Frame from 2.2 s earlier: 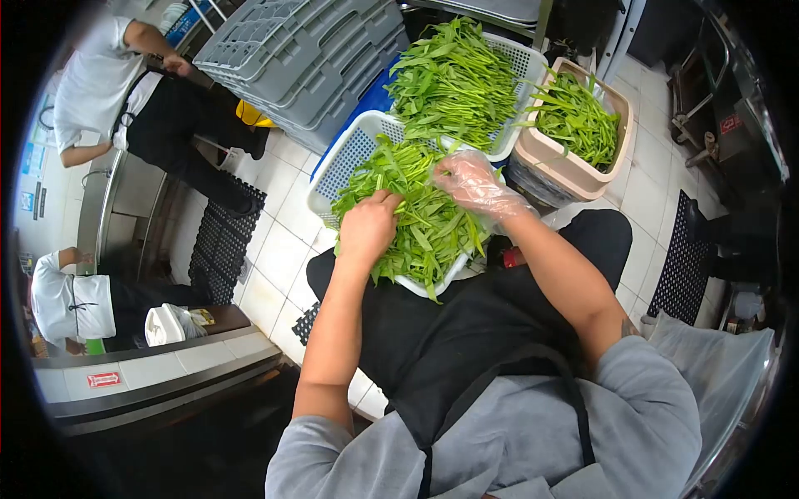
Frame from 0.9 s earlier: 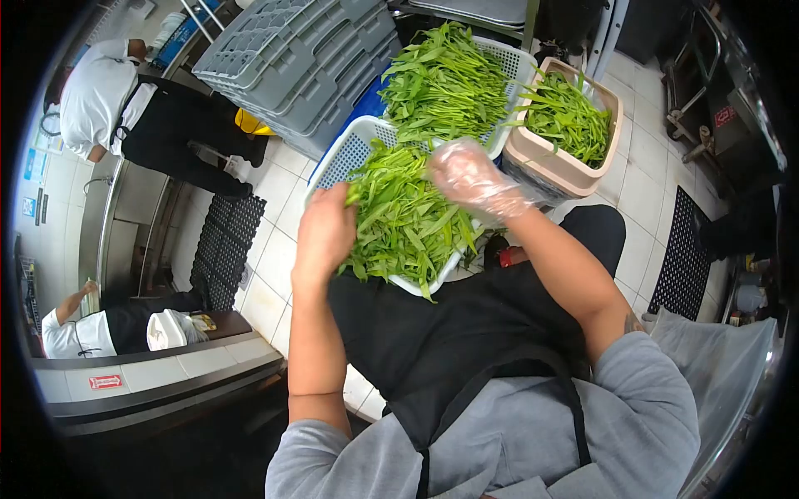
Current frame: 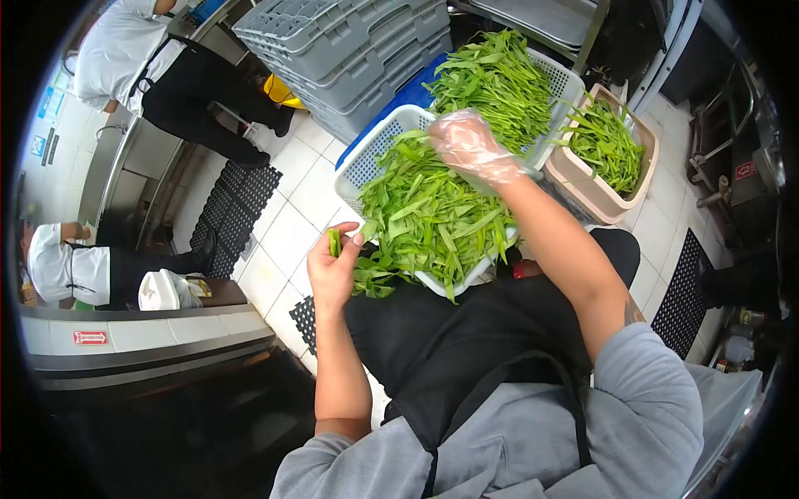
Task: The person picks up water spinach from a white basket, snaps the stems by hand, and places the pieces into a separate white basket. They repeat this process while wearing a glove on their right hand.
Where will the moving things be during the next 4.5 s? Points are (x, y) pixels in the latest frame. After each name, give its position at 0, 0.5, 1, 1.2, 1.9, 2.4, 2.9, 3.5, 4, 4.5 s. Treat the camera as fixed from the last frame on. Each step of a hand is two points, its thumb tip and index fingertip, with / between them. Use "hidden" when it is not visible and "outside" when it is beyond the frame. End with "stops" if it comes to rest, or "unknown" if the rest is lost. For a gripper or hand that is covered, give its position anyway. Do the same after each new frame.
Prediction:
bunch of water spinach: (362, 259) (412, 202) (408, 237) (389, 238) (379, 236) (410, 207) (424, 203) (378, 230) (374, 255) (410, 194)
left hand: (357, 234)/(356, 228) (440, 198)/(443, 182) (425, 221)/(414, 221) (388, 220)/(385, 218) (381, 213)/(384, 210) (417, 193)/(420, 173) (455, 196)/(457, 183) (371, 196)/(375, 202) (373, 226)/(368, 219) (421, 180)/(413, 168)
right hand: (438, 141)/(439, 138) (472, 188)/(467, 178) (476, 178)/(479, 179) (435, 128)/(431, 128) (443, 162)/(444, 162) (486, 174)/(480, 166) (490, 185)/(487, 178) (428, 125)/(427, 118) (446, 145)/(444, 144) (464, 173)/(455, 155)

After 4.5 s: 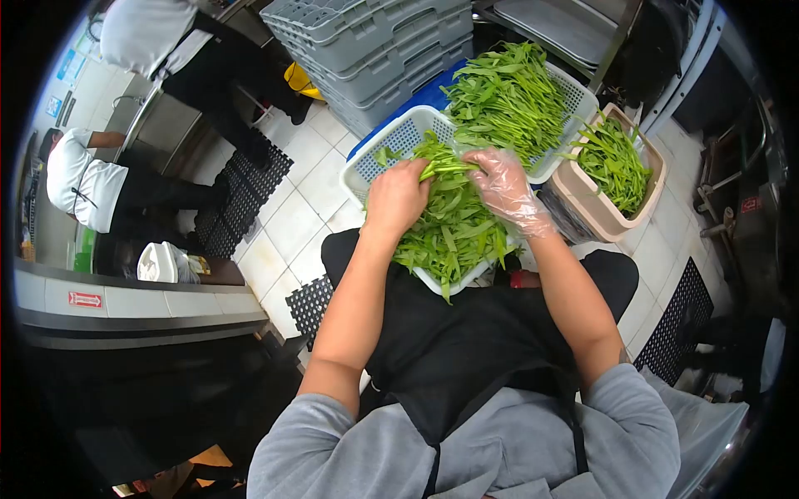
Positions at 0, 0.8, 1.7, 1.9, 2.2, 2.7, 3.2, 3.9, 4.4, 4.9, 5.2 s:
bunch of water spinach: (417, 190) (415, 202) (395, 213) (372, 224) (432, 218) (410, 211) (371, 211) (343, 222) (368, 184) (395, 211) (416, 203)
left hand: (429, 177)/(422, 164) (434, 184)/(430, 174) (393, 187)/(386, 188) (370, 191)/(358, 195) (440, 211)/(460, 189) (403, 180)/(406, 174) (360, 181)/(353, 180) (337, 204)/(333, 199) (385, 169)/(385, 166) (401, 197)/(401, 177) (440, 192)/(435, 186)
right hand: (471, 175)/(464, 157) (461, 188)/(453, 175) (466, 166)/(468, 167) (478, 157)/(474, 155) (480, 169)/(472, 168) (501, 172)/(485, 178) (491, 164)/(471, 163) (449, 158)/(454, 158) (447, 155)/(452, 152) (468, 161)/(467, 155) (470, 171)/(463, 152)

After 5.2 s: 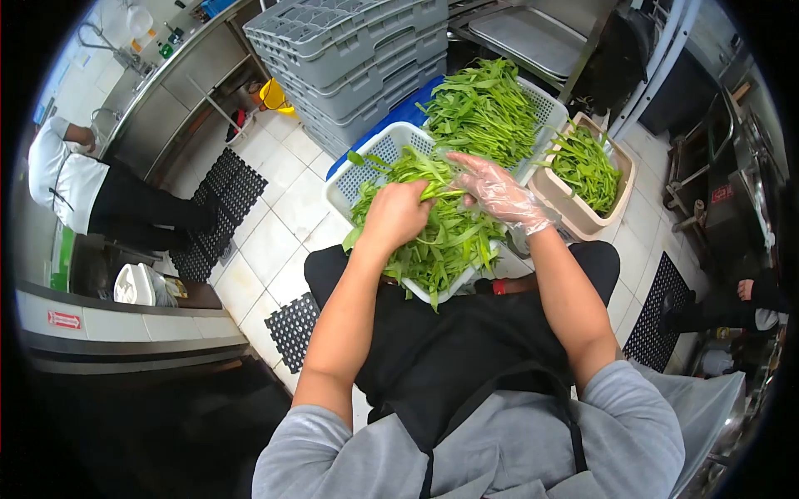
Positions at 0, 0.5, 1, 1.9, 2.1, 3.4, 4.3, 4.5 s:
bunch of water spinach: (404, 212) (404, 223) (352, 248) (383, 210) (400, 195) (353, 237) (388, 210) (392, 209)
left hand: (428, 201)/(423, 195) (433, 214)/(424, 209) (353, 218)/(351, 219) (383, 188)/(380, 176) (403, 171)/(402, 155) (352, 213)/(348, 201) (396, 189)/(392, 181) (395, 196)/(392, 185)
right hand: (458, 179)/(449, 162) (457, 210)/(454, 203) (418, 155)/(415, 149) (450, 153)/(439, 138) (460, 156)/(452, 139) (419, 163)/(418, 162) (460, 165)/(454, 156) (452, 177)/(451, 175)

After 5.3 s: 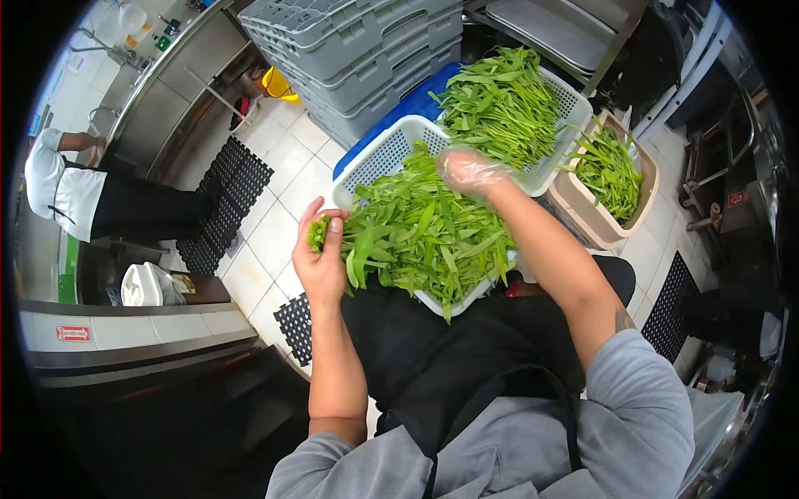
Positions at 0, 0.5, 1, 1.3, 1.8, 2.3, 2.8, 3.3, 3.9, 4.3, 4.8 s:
bunch of water spinach: (357, 247) (353, 254) (411, 237) (438, 216) (369, 263) (357, 281) (412, 225) (413, 222) (434, 225) (389, 235) (393, 223)
left hand: (335, 217)/(338, 212) (341, 226)/(339, 220) (406, 206)/(403, 187) (474, 197)/(476, 163) (353, 228)/(350, 210) (348, 247)/(343, 233) (422, 205)/(413, 186) (445, 209)/(436, 188) (450, 211)/(469, 182) (370, 199)/(367, 189) (378, 190)/(377, 189)
right hand: (446, 173)/(446, 170) (451, 172)/(451, 158) (484, 175)/(477, 160) (485, 187)/(474, 169) (449, 173)/(442, 167) (447, 159)/(443, 153) (446, 169)/(447, 163) (442, 159)/(445, 163) (473, 166)/(463, 169) (462, 190)/(461, 179) (466, 146)/(462, 140)

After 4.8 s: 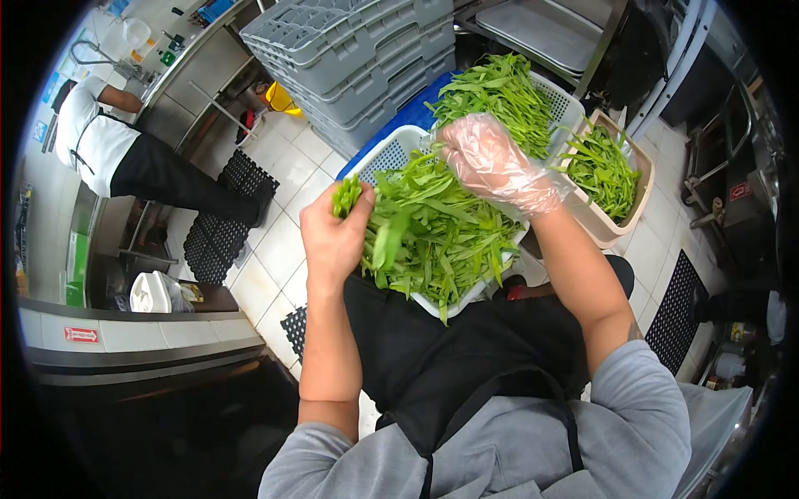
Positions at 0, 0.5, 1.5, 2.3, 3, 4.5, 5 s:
bunch of water spinach: (382, 225) (411, 209) (396, 226) (354, 267) (373, 272) (382, 253) (355, 238)
left hand: (367, 194)/(367, 194) (424, 189)/(418, 181) (398, 200)/(390, 196) (324, 227)/(328, 223) (361, 242)/(362, 233) (380, 225)/(379, 223) (363, 191)/(360, 181)
right hand: (448, 151)/(446, 145) (472, 163)/(466, 146) (446, 173)/(449, 171) (456, 173)/(455, 166) (465, 170)/(463, 169) (452, 174)/(446, 157) (496, 221)/(491, 203)

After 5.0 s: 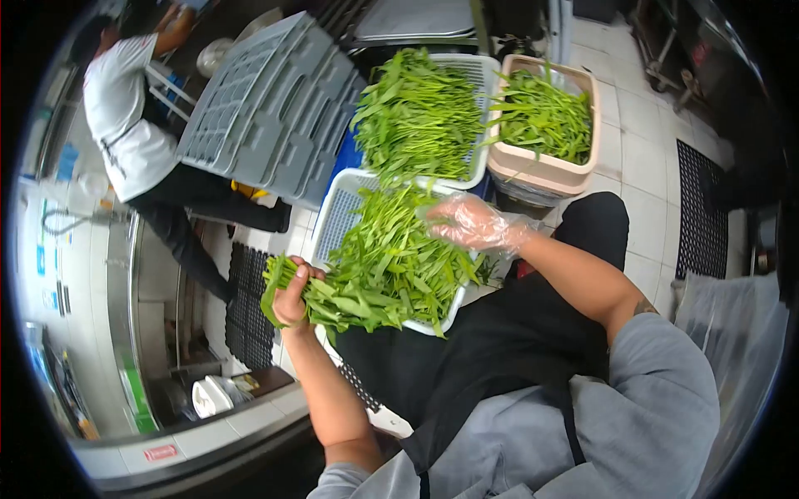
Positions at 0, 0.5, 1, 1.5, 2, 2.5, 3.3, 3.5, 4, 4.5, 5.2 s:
bunch of water spinach: (332, 297) (338, 54) (401, 100) (407, 103) stops
single water spinach stalk: hidden hidden hidden hidden hidden hidden (348, 216) (370, 221) (382, 249) (365, 269) (333, 288)
left hand: (301, 268)/(299, 258) (369, 56)/(380, 38) (425, 90)/(415, 78) (438, 95)/(418, 77) (430, 86)/(404, 72) (325, 272)/(297, 255) (320, 268)/(292, 246) (376, 241)/(361, 220) (387, 254)/(381, 237) (367, 262)/(365, 260) (298, 278)/(304, 270)
right hand: (437, 231)/(428, 215) (469, 223)/(464, 215) (472, 196)/(465, 181) (461, 201)/(456, 175) (458, 207)/(456, 178) (453, 231)/(437, 210) (371, 200)/(363, 194) (405, 204)/(399, 195) (421, 238)/(427, 225) (409, 224)/(419, 220) (377, 276)/(363, 260)

